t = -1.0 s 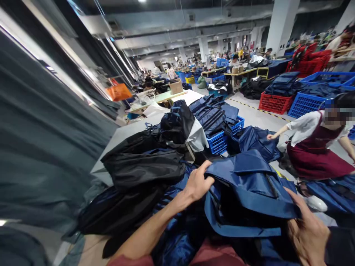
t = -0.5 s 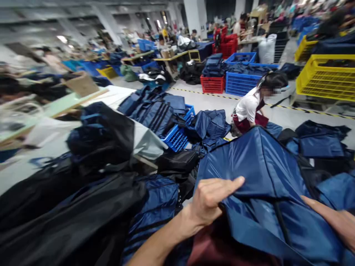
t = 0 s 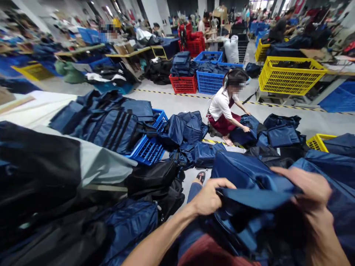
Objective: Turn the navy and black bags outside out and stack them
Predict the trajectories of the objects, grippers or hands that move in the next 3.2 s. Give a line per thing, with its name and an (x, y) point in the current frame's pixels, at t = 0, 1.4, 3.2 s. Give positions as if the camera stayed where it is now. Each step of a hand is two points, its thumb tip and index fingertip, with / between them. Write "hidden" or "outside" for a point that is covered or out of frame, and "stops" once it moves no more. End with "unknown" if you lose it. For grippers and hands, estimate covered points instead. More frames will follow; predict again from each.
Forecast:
navy and black bag: (255, 203) (231, 171) (229, 165)
left hand: (222, 205)/(235, 192) (211, 150)/(210, 145) (224, 162)/(214, 168)

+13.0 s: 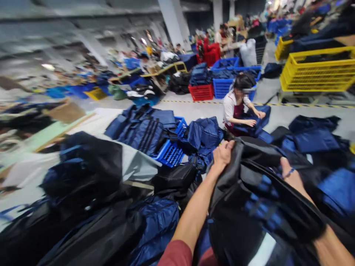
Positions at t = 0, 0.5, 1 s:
navy and black bag: (261, 203) (251, 205) (250, 183)
left hand: (232, 145)/(232, 150) (233, 152)/(232, 158) (255, 164)/(243, 158)

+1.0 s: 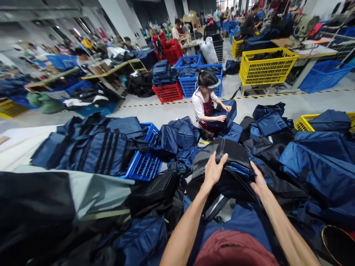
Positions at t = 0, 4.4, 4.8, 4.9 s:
navy and black bag: (225, 174) (267, 158) stops
navy and black bag: hidden (203, 152) (185, 162) (172, 163)
left hand: (225, 156)/(216, 152) (200, 158)/(200, 161) (181, 164)/(182, 164) (168, 171)/(171, 168)

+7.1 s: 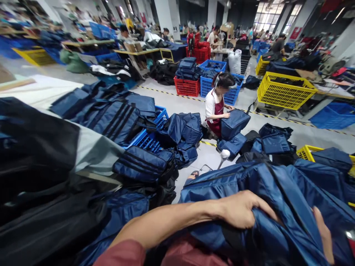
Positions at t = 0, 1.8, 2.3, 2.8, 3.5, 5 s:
navy and black bag: (255, 211) (223, 162) (221, 168) (224, 171) (223, 168) (220, 169)
left hand: (251, 222)/(280, 225) (198, 134)/(203, 121) (205, 148)/(207, 137) (206, 150)/(207, 139) (211, 156)/(213, 143) (200, 160)/(204, 151)
right hand: (295, 210)/(303, 192) (233, 136)/(237, 124) (237, 149)/(241, 143) (249, 148)/(248, 145) (254, 160)/(259, 149) (243, 162)/(242, 166)

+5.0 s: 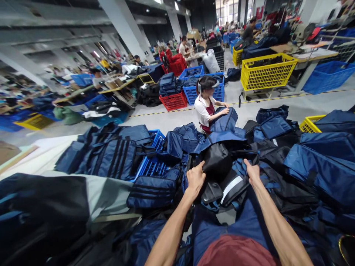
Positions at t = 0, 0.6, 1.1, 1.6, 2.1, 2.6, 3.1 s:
navy and black bag: (223, 174) (228, 179) (231, 179) (243, 163) (226, 170) (226, 166) (221, 173)
left hand: (200, 173)/(202, 162) (205, 176)/(207, 168) (214, 176)/(205, 160) (206, 170)/(198, 152) (205, 179)/(205, 173) unknown
right hand: (244, 159)/(246, 162) (251, 166)/(251, 170) (254, 167)/(254, 172) (266, 138)/(272, 146) (239, 144)/(244, 151) (231, 150)/(232, 143) (223, 149)/(232, 154)

